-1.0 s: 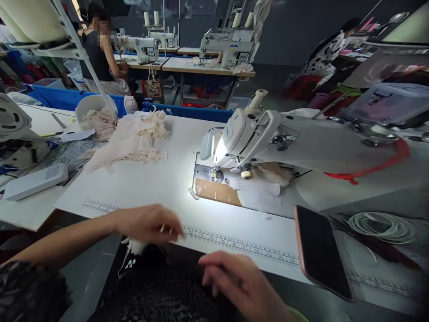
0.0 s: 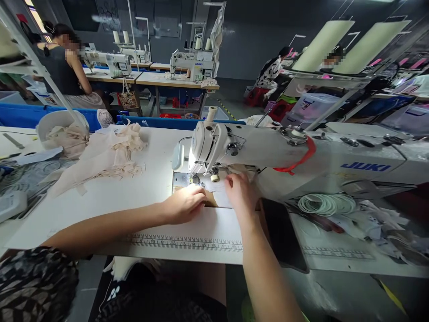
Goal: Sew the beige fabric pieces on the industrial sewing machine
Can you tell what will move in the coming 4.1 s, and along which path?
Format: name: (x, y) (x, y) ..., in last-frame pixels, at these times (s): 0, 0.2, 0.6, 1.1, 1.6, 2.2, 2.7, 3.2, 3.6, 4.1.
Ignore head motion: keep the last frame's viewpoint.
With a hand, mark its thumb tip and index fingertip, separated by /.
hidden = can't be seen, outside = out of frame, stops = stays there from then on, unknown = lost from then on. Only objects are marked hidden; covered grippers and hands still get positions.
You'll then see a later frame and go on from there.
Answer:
sheer white fabric piece: (221, 191) (225, 190) (229, 191) (219, 193) (224, 191) (220, 192) (213, 190) (188, 192) stops
beige mesh fabric piece: hidden hidden hidden hidden hidden (111, 171) (107, 189) (119, 192) (163, 196) (169, 197)
left hand: (201, 202)/(205, 204) (218, 189)/(224, 190) (219, 187)/(220, 177) (196, 192)/(193, 197) (157, 186)/(157, 181) (127, 159)/(129, 163) (136, 182)/(139, 181) (140, 180)/(132, 183) (179, 188)/(175, 190) (183, 188)/(182, 191)
right hand: (228, 179)/(225, 179) (228, 181)/(225, 182) (233, 182)/(232, 183) (231, 188)/(227, 188) (233, 183)/(231, 183) (229, 183)/(226, 180) (219, 186)/(217, 185) (195, 198)/(189, 193) (189, 200)/(186, 195) (193, 199)/(187, 193)

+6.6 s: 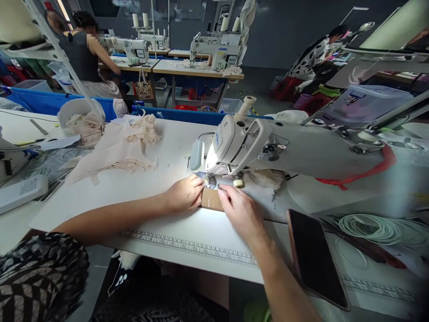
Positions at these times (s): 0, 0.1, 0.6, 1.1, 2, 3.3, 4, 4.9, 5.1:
sheer white fabric piece: (214, 186) (218, 185) (220, 184) (220, 184) (194, 195) (204, 202) (200, 199) (204, 194) (204, 193)
beige mesh fabric piece: (194, 191) (195, 190) (197, 189) (194, 185) (175, 201) (139, 180) stops
beige mesh fabric piece: hidden hidden hidden hidden hidden (129, 163) (108, 159) (179, 202) (177, 202)
left hand: (201, 193)/(203, 191) (201, 193)/(203, 191) (200, 191)/(202, 190) (199, 183)/(201, 183) (184, 192)/(181, 196) (143, 153)/(146, 156) (122, 129)/(118, 135) (200, 188)/(199, 190) (196, 186)/(195, 189)
right hand: (221, 189)/(216, 189) (222, 185)/(219, 189) (225, 178)/(223, 193) (227, 183)/(224, 189) (193, 198)/(199, 195) (215, 192)/(210, 193) (216, 204)/(203, 199) (209, 208)/(198, 195) (211, 208)/(198, 196)

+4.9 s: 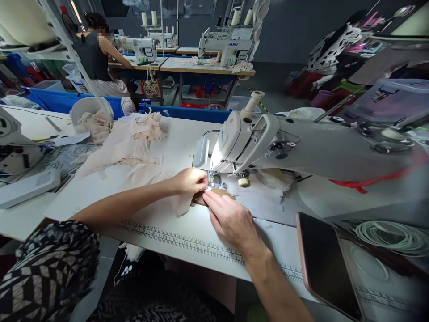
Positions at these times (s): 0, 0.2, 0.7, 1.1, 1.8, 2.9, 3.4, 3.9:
sheer white fabric piece: (208, 192) (209, 192) (214, 191) (211, 191) (212, 191) (222, 182) (224, 180) (217, 184)
beige mesh fabric piece: (183, 199) (180, 199) (182, 198) (183, 198) (193, 194) (197, 188) (198, 185) (191, 184)
left hand: (205, 186)/(203, 188) (201, 184)/(200, 187) (203, 185)/(201, 188) (203, 185)/(201, 187) (202, 200)/(200, 198) (207, 195)/(201, 194) (207, 192)/(202, 191) (199, 174)/(201, 175)
right hand: (213, 206)/(202, 193) (215, 207)/(202, 194) (221, 200)/(211, 195) (217, 200)/(207, 193) (221, 198)/(210, 189) (229, 175)/(227, 190) (230, 175)/(230, 194) (225, 185)/(219, 185)

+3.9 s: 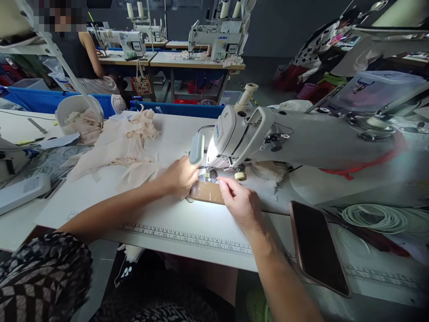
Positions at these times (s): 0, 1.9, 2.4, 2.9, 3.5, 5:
sheer white fabric piece: (214, 180) (185, 221) stops
beige mesh fabric piece: (188, 181) (158, 193) (157, 193) (158, 188) (159, 185) (156, 188)
black thread snips: hidden hidden hidden (249, 227) (175, 182) hidden
left hand: (195, 170)/(197, 172) (166, 177)/(169, 176) (153, 187)/(151, 185) (155, 178)/(156, 179) (157, 176)/(157, 180) (162, 176)/(154, 178)

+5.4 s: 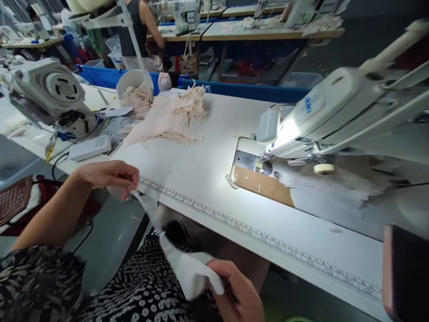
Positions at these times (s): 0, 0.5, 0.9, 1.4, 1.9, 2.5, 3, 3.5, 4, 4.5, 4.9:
sheer white fabric piece: (194, 271) (208, 238) hidden hidden hidden hidden hidden hidden hidden hidden hidden
sheer white fabric piece: (315, 194) (315, 194) (315, 194) (315, 194) (316, 192) (314, 191) (280, 179) (251, 177) (254, 174) (250, 178) (255, 179)
beige mesh fabric piece: hidden hidden hidden hidden hidden hidden hidden hidden (174, 135) (192, 145) (214, 176)
left hand: (138, 192)/(131, 193) (161, 203)/(153, 206) (166, 216)/(165, 216) (296, 232)/(308, 234) (304, 187)/(316, 180) (300, 187)/(293, 192) (220, 163)/(218, 163) (211, 155)/(211, 151) (188, 135)/(188, 136) (211, 139)/(209, 141) (250, 173)/(243, 175)

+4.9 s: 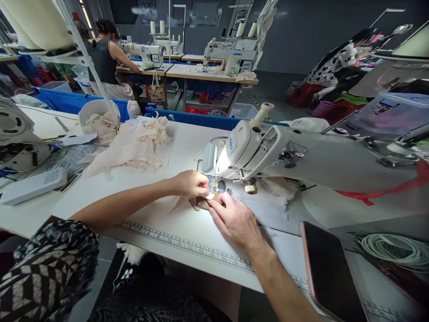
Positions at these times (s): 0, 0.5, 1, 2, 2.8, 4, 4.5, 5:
sheer white fabric piece: (212, 198) (211, 196) (212, 196) (214, 195) (223, 191) (229, 190) (208, 193) (205, 200)
beige mesh fabric piece: (178, 200) (188, 199) (190, 198) (198, 199) (201, 193) (202, 190) (183, 192) (159, 200)
left hand: (206, 193)/(202, 196) (202, 190)/(201, 193) (203, 190)/(201, 194) (205, 204)/(206, 202) (212, 196)/(207, 196) (208, 188)/(210, 188) (197, 184)/(189, 190) (177, 180)/(172, 186)
right hand: (212, 206)/(211, 207) (213, 206)/(208, 198) (218, 205)/(210, 194) (219, 201)/(213, 194) (230, 194)/(223, 191) (237, 187)/(233, 195) (211, 195)/(210, 199) (211, 193)/(211, 198)

